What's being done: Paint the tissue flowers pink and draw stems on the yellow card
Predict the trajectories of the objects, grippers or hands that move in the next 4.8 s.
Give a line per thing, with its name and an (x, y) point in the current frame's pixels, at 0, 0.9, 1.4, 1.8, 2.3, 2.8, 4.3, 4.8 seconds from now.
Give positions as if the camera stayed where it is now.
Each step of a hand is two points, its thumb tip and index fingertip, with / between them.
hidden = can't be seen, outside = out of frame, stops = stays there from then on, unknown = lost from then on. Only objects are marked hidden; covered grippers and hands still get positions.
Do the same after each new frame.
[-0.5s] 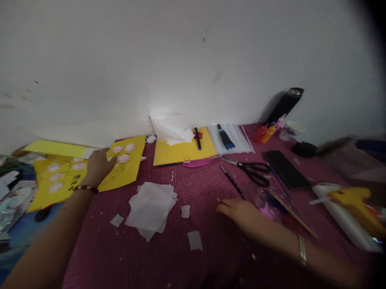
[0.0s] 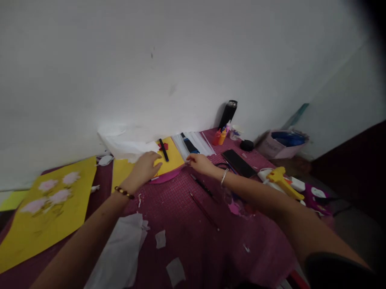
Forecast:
blank yellow card: (158, 163) (153, 164) (152, 165) (151, 165) (152, 165) (151, 165) (167, 155) (184, 144)
left hand: (159, 162)/(160, 157) (180, 169)/(178, 160) (171, 159)/(170, 160) (174, 165)/(173, 165) (178, 165)/(173, 162) (175, 164)/(172, 163) (162, 171)/(155, 156) (161, 171)/(153, 154)
right hand: (191, 161)/(186, 160) (188, 166)/(184, 165) (188, 164)/(183, 164) (188, 167)/(181, 166) (186, 165)/(180, 164) (186, 166)/(181, 165) (180, 151)/(181, 153) (203, 136)/(204, 140)

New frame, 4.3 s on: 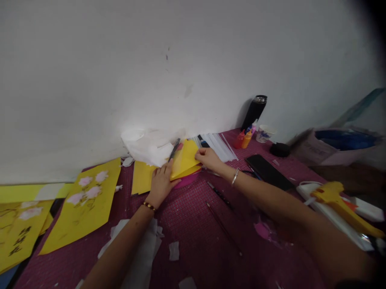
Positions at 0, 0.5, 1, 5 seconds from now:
red pencil: (224, 229) (224, 229) (224, 229) outside
blank yellow card: (181, 163) (198, 152) (265, 212) (210, 280)
left hand: (177, 176)/(171, 160) (177, 176)/(168, 158) outside/(233, 248) (187, 266)/(173, 231)
right hand: (196, 156)/(197, 158) (222, 142)/(223, 146) (295, 262)/(285, 280) (306, 274)/(297, 266)

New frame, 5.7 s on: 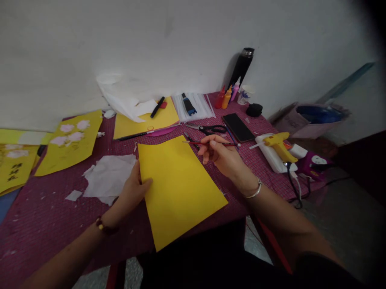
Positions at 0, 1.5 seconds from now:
red pencil: (212, 144) (194, 162)
left hand: (155, 179)/(146, 158) (145, 169)/(145, 155)
right hand: (209, 141)/(202, 143) (192, 164)/(188, 162)

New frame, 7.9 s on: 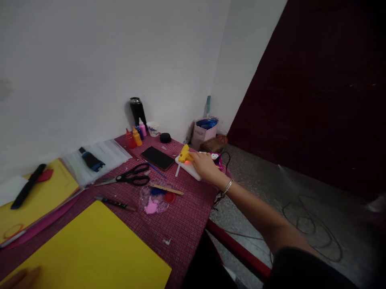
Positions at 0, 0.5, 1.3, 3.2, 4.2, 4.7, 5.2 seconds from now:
right hand: (192, 160)/(189, 155) (193, 163)/(189, 158) (121, 243)/(125, 240) (116, 257)/(108, 268) (119, 256)/(105, 271) (117, 255)/(107, 268) (117, 255)/(109, 268)

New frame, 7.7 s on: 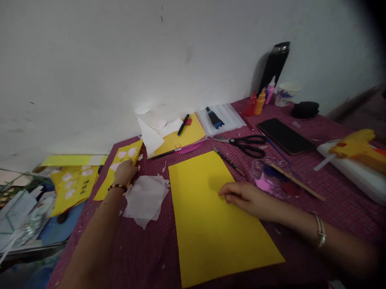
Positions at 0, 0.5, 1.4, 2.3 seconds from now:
left hand: (138, 166)/(133, 166) (133, 161)/(127, 160) (144, 160)/(140, 158) (146, 159)/(143, 156)

